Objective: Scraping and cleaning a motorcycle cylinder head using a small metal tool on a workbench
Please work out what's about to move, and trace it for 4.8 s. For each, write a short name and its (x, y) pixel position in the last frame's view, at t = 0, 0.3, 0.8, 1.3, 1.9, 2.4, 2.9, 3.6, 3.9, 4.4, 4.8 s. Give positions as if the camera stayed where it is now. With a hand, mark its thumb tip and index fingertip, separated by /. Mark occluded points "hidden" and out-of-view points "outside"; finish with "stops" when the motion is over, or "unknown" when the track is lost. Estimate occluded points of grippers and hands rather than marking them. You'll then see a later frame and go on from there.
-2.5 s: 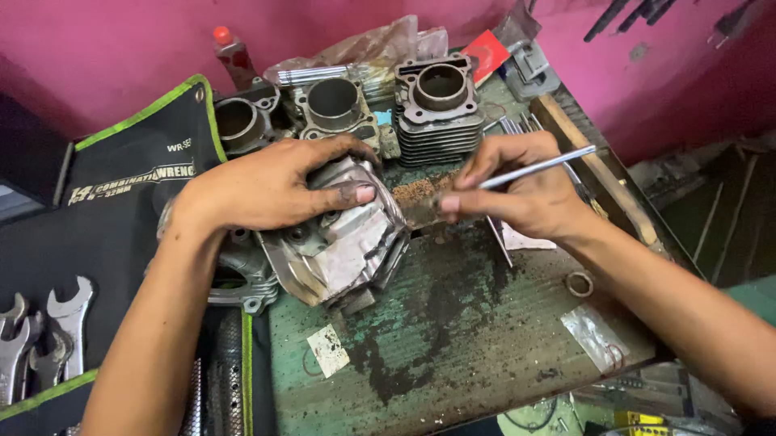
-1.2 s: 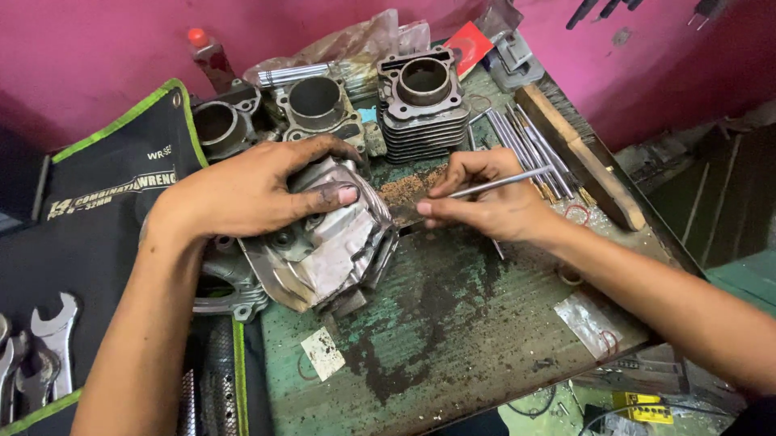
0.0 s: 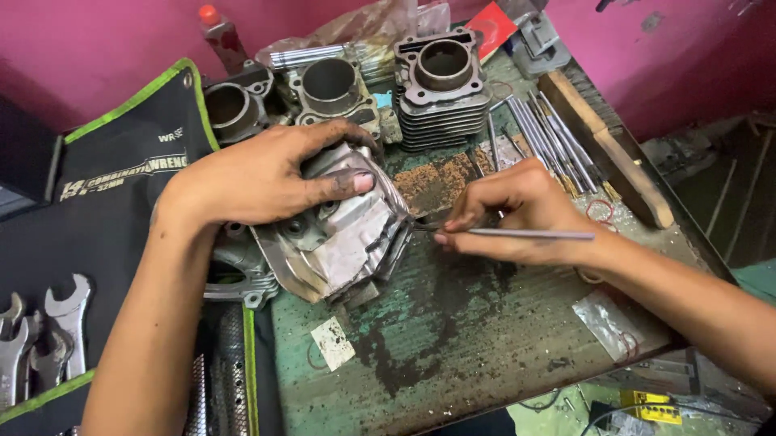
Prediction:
grey motorcycle cylinder head: (331, 225) (333, 221) (346, 220) (353, 214) (356, 212) (366, 209) (370, 204) (367, 203) (353, 204) stops
thin silver metal scraping tool: (515, 233) (506, 242) (502, 273) (484, 284) (481, 255) (481, 249) (487, 258) (496, 237) (517, 207) (515, 207) (514, 193)
left hand: (367, 183)/(374, 142) (366, 182)/(373, 137) (379, 214)/(387, 151) (384, 216)/(382, 136) (396, 193)/(391, 146) (300, 223)/(392, 158) (295, 188)/(408, 174) (329, 226)/(351, 161) (324, 227)/(313, 130) (333, 224)/(318, 123) (334, 222)/(319, 120)
right hand: (446, 246)/(462, 240) (442, 264)/(466, 255) (437, 291)/(443, 279) (426, 286)/(429, 279) (423, 262)/(432, 259) (421, 251)/(440, 252) (428, 253)/(432, 252) (435, 249)/(450, 239) (448, 229)/(458, 218) (442, 233)/(453, 222) (449, 211)/(461, 200)

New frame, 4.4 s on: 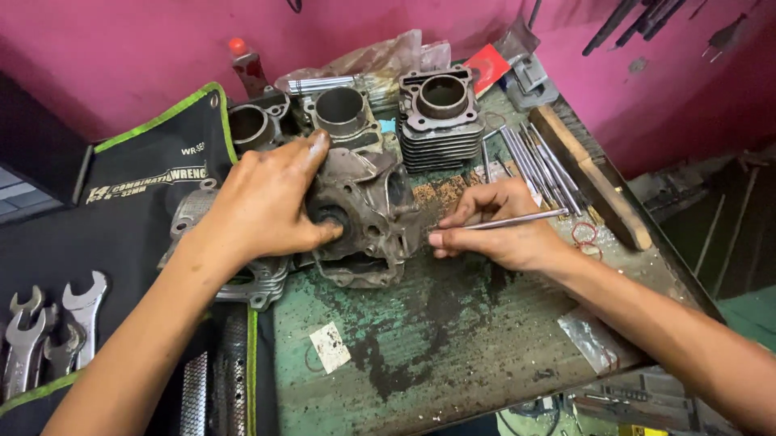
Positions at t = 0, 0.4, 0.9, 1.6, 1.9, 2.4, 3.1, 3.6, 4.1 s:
thin silver metal scraping tool: (501, 222) (500, 209) (503, 214) (503, 225) (503, 222) (502, 227) (516, 234) (539, 225) (527, 230)
right hand: (434, 244)/(444, 234) (442, 223)/(452, 214) (443, 227)/(456, 218) (438, 245)/(447, 232) (441, 233)/(453, 225) (435, 241)/(448, 231) (448, 245)/(458, 236) (460, 228)/(479, 222) (449, 241)/(469, 235)

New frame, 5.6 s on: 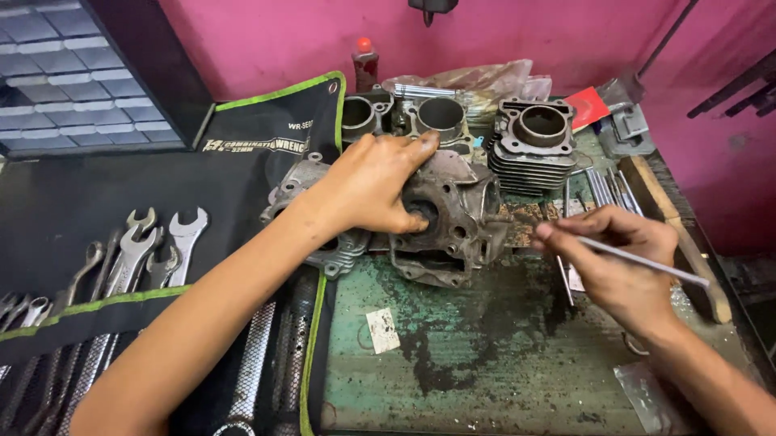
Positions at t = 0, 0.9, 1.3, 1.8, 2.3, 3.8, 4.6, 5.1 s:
thin silver metal scraping tool: (627, 256) (635, 257) (634, 272) (617, 290) (618, 270) (629, 274) (632, 262) (623, 267)
right hand: (542, 234)/(553, 233) (551, 232)/(573, 241) (540, 248)/(566, 259) (525, 263)/(543, 266) (532, 253)/(551, 260) (543, 250)/(560, 256) (550, 236)/(566, 240) (543, 245)/(558, 253)

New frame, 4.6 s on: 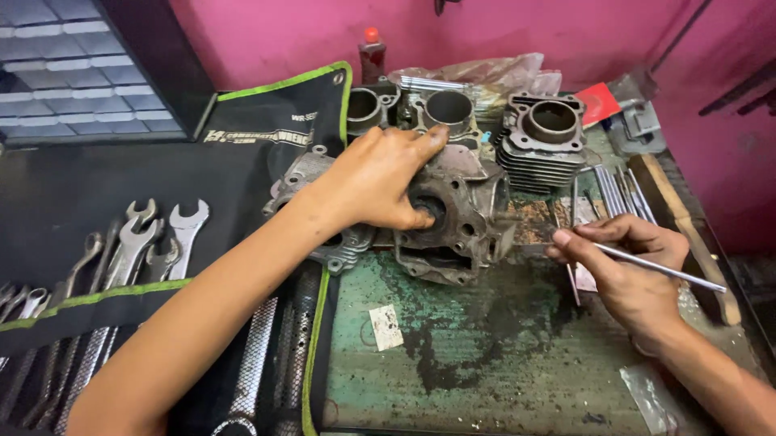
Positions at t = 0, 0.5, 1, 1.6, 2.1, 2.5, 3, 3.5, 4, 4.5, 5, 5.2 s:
thin silver metal scraping tool: (644, 263) (634, 267) (629, 275) (641, 257) (651, 257) (645, 256) (642, 264) (651, 229) (629, 242) (649, 246) (655, 238) (635, 250)
right hand: (560, 234)/(576, 239) (552, 244)/(567, 252) (545, 253)/(562, 261) (553, 234)/(568, 238) (563, 247)/(584, 240) (567, 247)/(575, 233) (568, 259)/(587, 253) (574, 219)/(595, 218) (560, 241)/(579, 236) (573, 244)/(599, 244) (579, 231)/(609, 237) (559, 249)/(578, 249)

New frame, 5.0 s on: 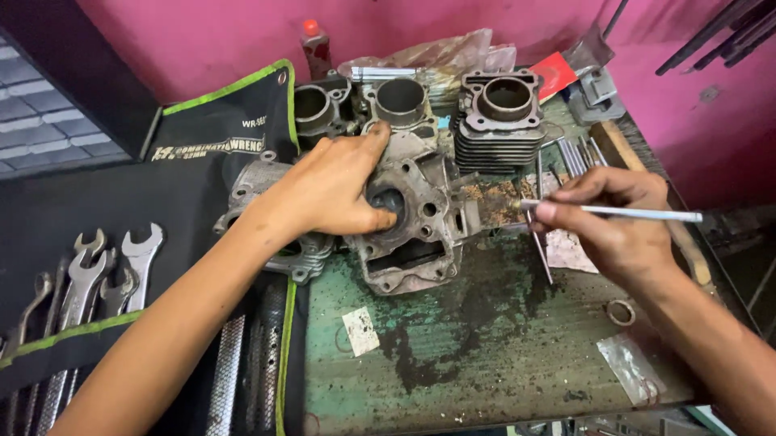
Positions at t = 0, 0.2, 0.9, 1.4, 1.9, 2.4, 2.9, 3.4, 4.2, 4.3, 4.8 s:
grey motorcycle cylinder head: (406, 214) (408, 214) (407, 213) (408, 214) (406, 216) (406, 215) (411, 212) (413, 212) (413, 214) (416, 215) (432, 192)
thin silver metal scraping tool: (612, 211) (593, 226) (614, 228) (611, 222) (604, 214) (584, 226) (599, 246) (601, 273) (614, 273) (635, 256) (630, 211)
left hand: (393, 218)/(385, 128) (395, 219)/(385, 131) (394, 219)/(385, 122) (395, 221)/(386, 121) (393, 220)/(386, 129) (394, 222)/(386, 126) (393, 218)/(382, 134) (399, 218)/(383, 124) (401, 224)/(380, 124) (401, 225)/(375, 152) (415, 212)/(368, 130)
right hand: (538, 212)/(568, 215) (519, 233)/(538, 231) (533, 229)/(565, 232) (537, 227)/(564, 227) (531, 210)/(557, 216) (515, 232)/(534, 233) (525, 248)/(547, 242) (516, 262)/(533, 260) (528, 280)/(567, 278) (549, 256)/(561, 248) (555, 193)/(572, 185)

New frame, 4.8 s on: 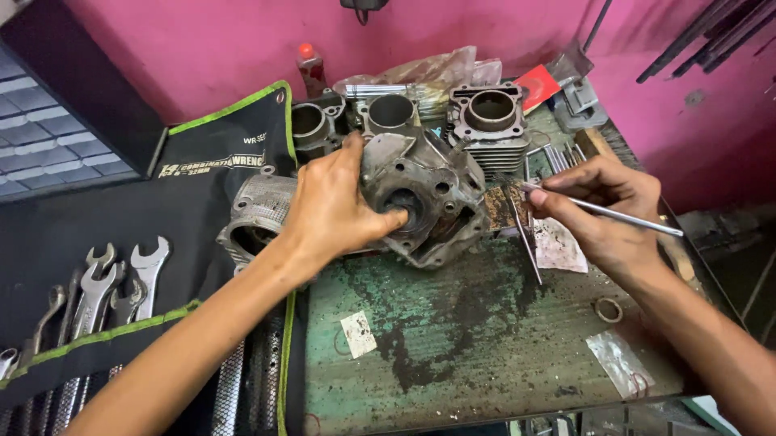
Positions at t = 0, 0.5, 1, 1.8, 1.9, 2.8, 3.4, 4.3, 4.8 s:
grey motorcycle cylinder head: (421, 199) (411, 211) (401, 199) (401, 200) (401, 198) (405, 201) (409, 206) stops
thin silver metal scraping tool: (603, 211) (578, 215) (571, 210) (561, 217) (568, 219) (560, 220) (556, 218) stops
left hand: (405, 217)/(359, 143) (398, 245)/(359, 201) (400, 242)/(372, 222) (397, 246)/(377, 214) (399, 247)/(376, 211) (410, 242)/(380, 216) (412, 245)/(385, 219) (423, 230)/(415, 159) (421, 234)/(413, 158)
right hand: (534, 196)/(550, 188) (516, 209)/(529, 195) (512, 205)/(522, 193) (505, 213)/(515, 207) (502, 216)/(516, 209) (495, 205)/(511, 200) (493, 207)/(505, 203) (503, 205)/(515, 204) (500, 208)/(509, 208)

